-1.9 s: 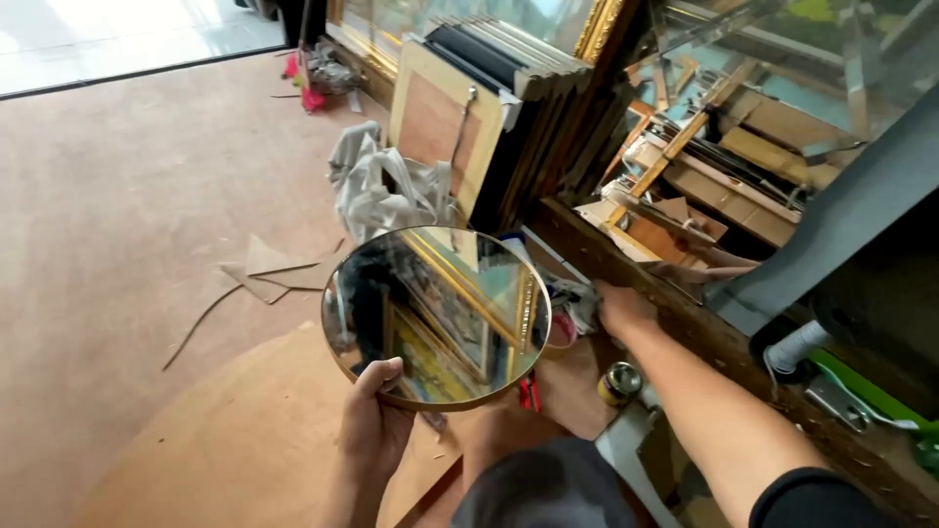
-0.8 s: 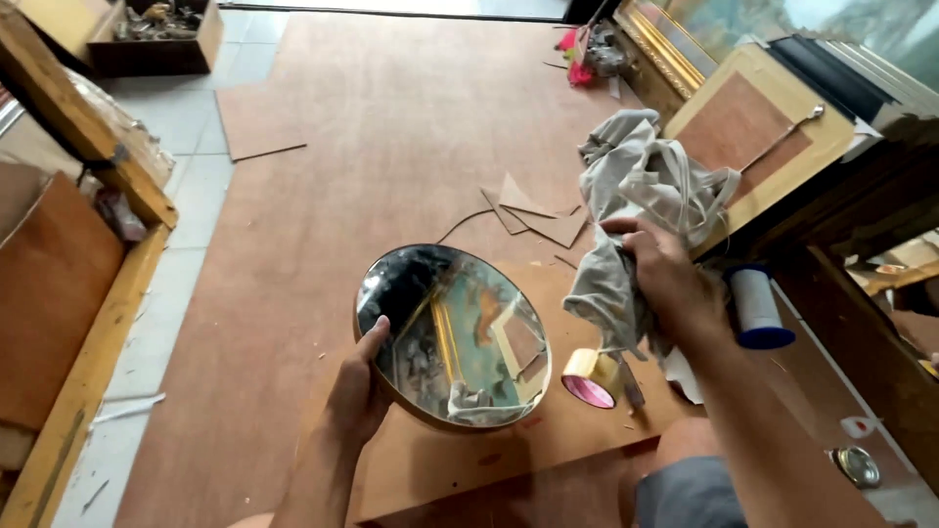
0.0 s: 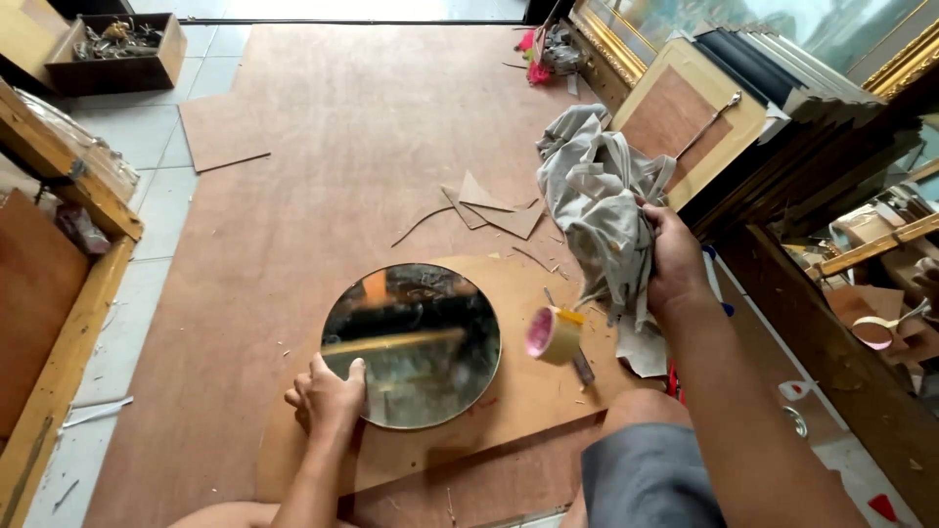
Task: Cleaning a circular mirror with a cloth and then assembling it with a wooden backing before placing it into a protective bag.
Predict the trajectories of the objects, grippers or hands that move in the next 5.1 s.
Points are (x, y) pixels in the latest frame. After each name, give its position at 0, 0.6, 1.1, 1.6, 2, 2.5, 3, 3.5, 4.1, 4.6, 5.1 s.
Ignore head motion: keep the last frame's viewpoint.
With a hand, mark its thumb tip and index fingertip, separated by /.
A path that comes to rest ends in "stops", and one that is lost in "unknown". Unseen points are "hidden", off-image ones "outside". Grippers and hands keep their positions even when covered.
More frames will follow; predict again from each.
round mirror with wooden rim: (411, 346) (416, 349) (416, 349) (416, 349) (416, 349) (409, 357) (425, 351) (418, 337) (406, 339) (406, 337) (396, 331)
light grey cleaning cloth: (616, 257) (690, 257) (691, 343) (770, 398) (682, 313) (428, 357) (452, 344) (457, 334) (447, 309) (362, 306) (393, 286)
roll of tan tape with pink core: (555, 336) (610, 329) (626, 309) (702, 330) (745, 399) stops
left hand: (358, 362)/(317, 359) (622, 349)/(601, 312) (634, 348)/(602, 300) (710, 372)/(712, 349) (589, 345)/(595, 339) (338, 352)/(322, 358) (365, 325)/(342, 325) (341, 312)/(343, 299) (318, 311)/(324, 289) (311, 307)/(320, 285) (311, 302)/(317, 281)
right hand: (644, 209)/(630, 189) (739, 220)/(717, 209) (704, 301)/(693, 280) (811, 346)/(825, 346) (703, 288)/(722, 254) (411, 349)/(417, 320) (437, 335)/(449, 307) (459, 324)/(454, 295) (436, 293)/(447, 280) (355, 293)/(359, 263) (382, 268)/(396, 252)

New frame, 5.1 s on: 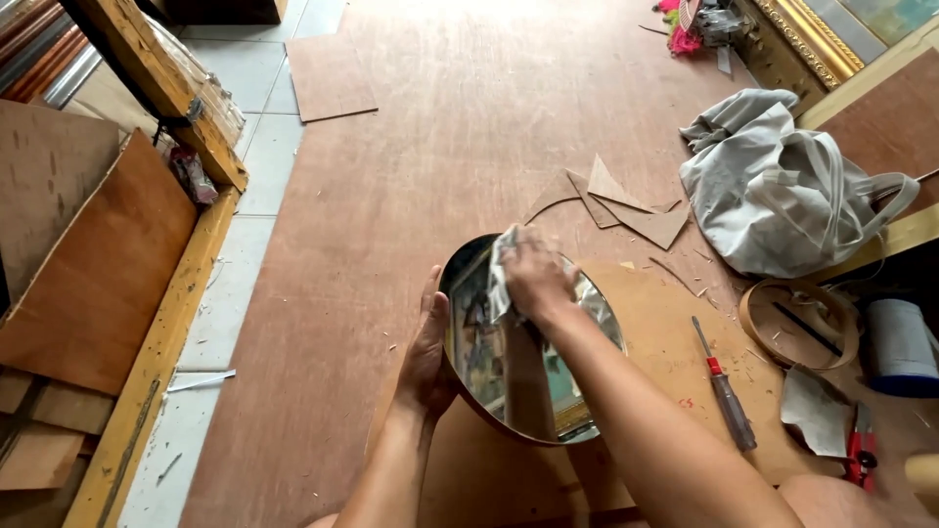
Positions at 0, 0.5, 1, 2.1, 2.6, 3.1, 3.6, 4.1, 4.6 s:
round mirror with wooden rim: (533, 339) (526, 337) (526, 332) (524, 359) (524, 362) (546, 347) (542, 353) (546, 367) (545, 364)
light grey cleaning cloth: (508, 273) (577, 340) (545, 396) (490, 292) (469, 315) (480, 314) (482, 302) (482, 321) (506, 305)
left hand: (447, 294)/(444, 264) (440, 296)/(434, 266) (440, 295)/(438, 267) (427, 277)/(475, 285) (419, 292)/(451, 288) (448, 291)/(471, 279) (452, 301)/(457, 290) (467, 316)/(471, 300) (460, 316)/(464, 306)
right hand: (501, 252)/(514, 233) (566, 325)/(583, 293) (542, 386)/(546, 340) (477, 276)/(490, 246) (441, 327)/(440, 283) (466, 298)/(471, 261) (472, 287)/(481, 258) (472, 309)/(473, 278) (508, 286)/(511, 260)

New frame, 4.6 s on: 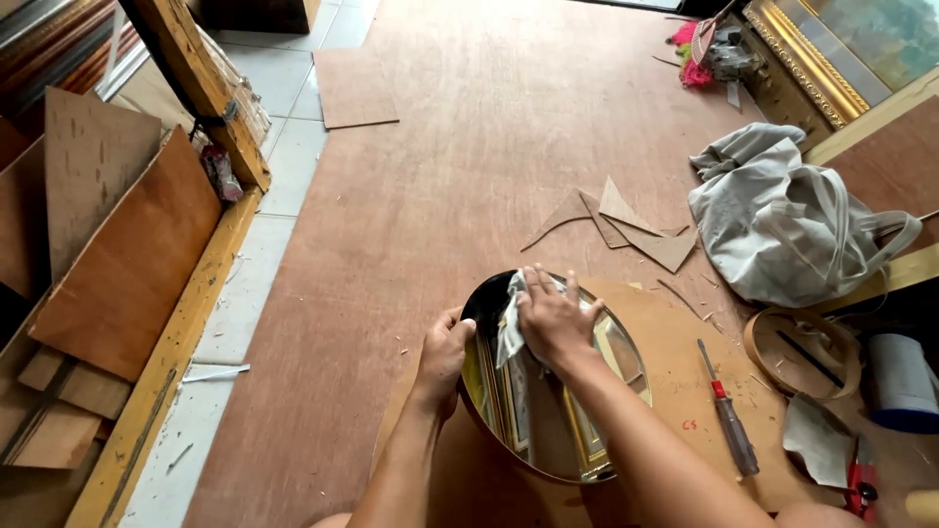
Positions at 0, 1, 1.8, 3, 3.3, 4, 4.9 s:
round mirror with wooden rim: (555, 375) (545, 359) (536, 358) (531, 348) stops
light grey cleaning cloth: (516, 317) (525, 299) (502, 346) (503, 387) (568, 339) (653, 361) (688, 381)
left hand: (474, 323)/(478, 315) (480, 314)/(466, 309) (466, 314)/(460, 286) (452, 309)/(427, 282) (449, 305)/(434, 280) (448, 307)/(434, 289) (444, 310)/(430, 291)
right hand: (521, 298)/(524, 273) (527, 283)/(535, 271) (492, 334)/(494, 292) (483, 383)/(496, 332) (558, 316)/(574, 296) (646, 333)/(630, 327) (650, 355)/(669, 322)

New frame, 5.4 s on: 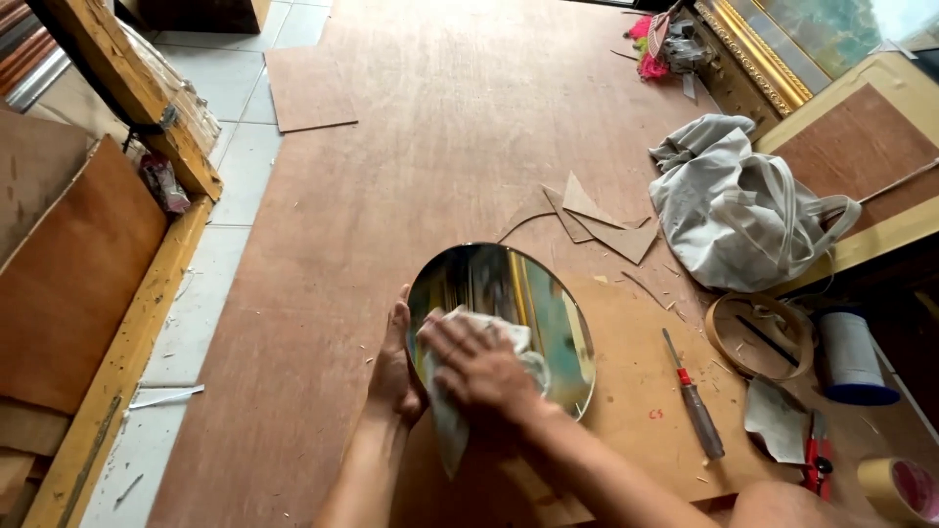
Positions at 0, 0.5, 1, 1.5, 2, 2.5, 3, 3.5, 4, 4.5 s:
round mirror with wooden rim: (500, 340) (515, 338) (536, 344) (610, 366) (601, 388) (597, 353) (636, 293) (650, 293) (589, 292) (517, 323)
light grey cleaning cloth: (472, 370) (466, 348) (661, 303) outside stops
left hand: (404, 303)/(415, 283) (435, 298)/(451, 294) (511, 361)/(503, 313) (651, 368)/(641, 306) (606, 334)/(589, 282) (484, 321)/(469, 300) (378, 290)/(400, 277) (394, 285)/(434, 277) (433, 281)/(444, 287) (446, 310)/(435, 278)
right hand: (445, 365)/(435, 322) (457, 341)/(461, 286) (627, 216)/(596, 249) (759, 230)/(701, 198) (688, 261)/(651, 283) (702, 268)/(703, 277) (702, 253)/(727, 221) (736, 264)/(747, 235) (765, 235)/(714, 248) (615, 287)/(598, 297)

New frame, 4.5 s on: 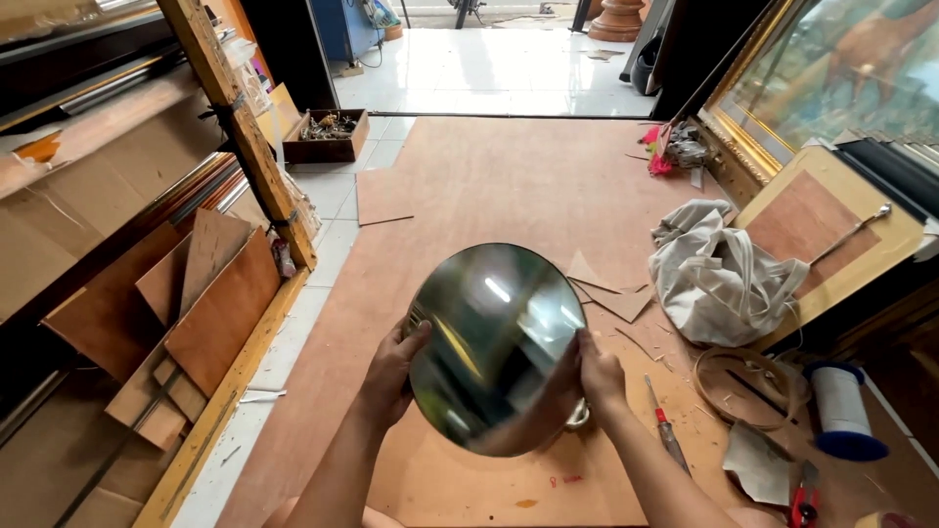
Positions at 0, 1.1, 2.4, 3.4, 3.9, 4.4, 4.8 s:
round mirror with wooden rim: (497, 349) (490, 366) (480, 377) (472, 385) (456, 382) (499, 369) (476, 367)
light grey cleaning cloth: (577, 417) (540, 366) (524, 370) (554, 317) (503, 382) (575, 337) (527, 378)
left hand: (430, 321)/(432, 307) (476, 341)/(468, 338) (479, 360)/(468, 343) (479, 368)/(473, 355) (440, 365)/(428, 356) (495, 337)/(487, 326) (454, 350)/(430, 342)
right hand: (585, 330)/(581, 343) (552, 287)/(545, 306) (555, 315)/(547, 341) (485, 319)/(494, 342) (555, 316)/(549, 325) (513, 289)/(521, 314) (579, 312)/(564, 336)

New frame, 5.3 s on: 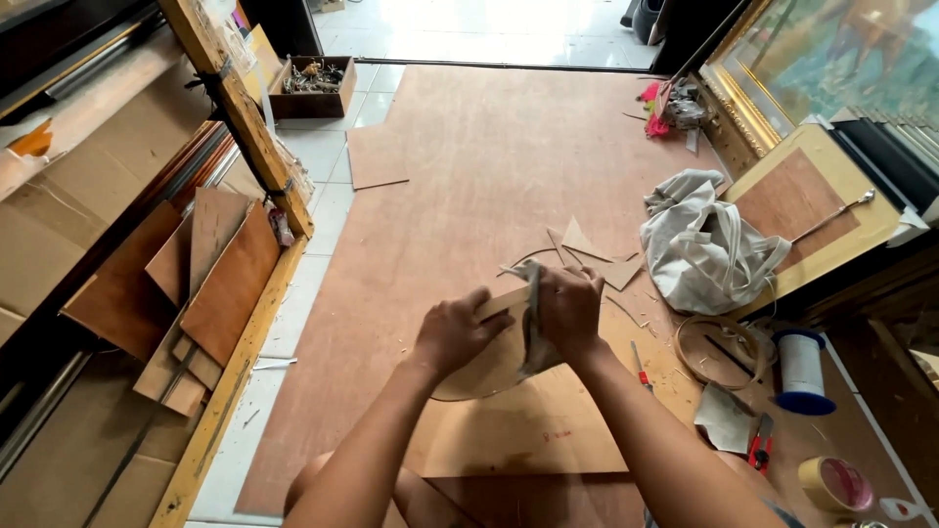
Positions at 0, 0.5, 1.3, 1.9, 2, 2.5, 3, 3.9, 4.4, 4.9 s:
round mirror with wooden rim: (496, 343) (512, 348) (514, 345) (522, 344) (523, 347) (525, 344) (519, 340) (506, 350) (512, 350) (519, 359)
light grey cleaning cloth: (534, 323) (600, 330) (566, 353) (569, 325) (573, 329) (574, 327) (566, 324) (557, 360) (561, 353) (603, 343)
left hand: (509, 319)/(491, 310) (517, 328)/(509, 306) (476, 351)/(469, 339) (525, 334)/(509, 326) (527, 336)/(513, 327) (528, 334)/(514, 325) (514, 331)/(494, 328) (488, 330)/(469, 327) (499, 331)/(483, 319) (525, 333)/(512, 317)
right hand: (539, 270)/(536, 286) (538, 284)/(542, 303) (608, 291)/(583, 305) (553, 285)/(562, 313) (558, 288)/(567, 317) (560, 286)/(568, 313) (587, 288)/(582, 313) (590, 301)/(572, 307) (598, 295)/(574, 313) (539, 294)/(541, 320)

